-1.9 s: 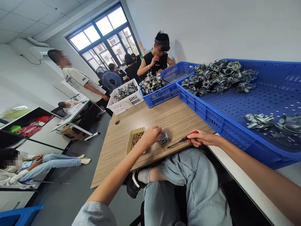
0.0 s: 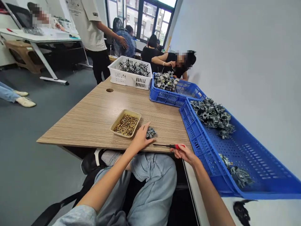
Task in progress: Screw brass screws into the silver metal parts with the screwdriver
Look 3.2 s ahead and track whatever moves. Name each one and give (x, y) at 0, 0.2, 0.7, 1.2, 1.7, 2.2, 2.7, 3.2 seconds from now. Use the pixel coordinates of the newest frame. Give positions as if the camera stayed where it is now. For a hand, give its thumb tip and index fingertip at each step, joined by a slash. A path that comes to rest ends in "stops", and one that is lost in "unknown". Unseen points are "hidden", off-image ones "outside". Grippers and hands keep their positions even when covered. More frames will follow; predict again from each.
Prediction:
red-handled screwdriver: (171, 146) (170, 147) (180, 144) (170, 143) (167, 142) (167, 146) stops
left hand: (154, 139)/(152, 122) (153, 137)/(149, 122) (153, 138)/(151, 128) stops
right hand: (177, 144)/(176, 152) (174, 148)/(173, 151) (181, 150)/(181, 144) (181, 151)/(171, 140) (175, 151)/(167, 140) (169, 151)/(169, 146) stops

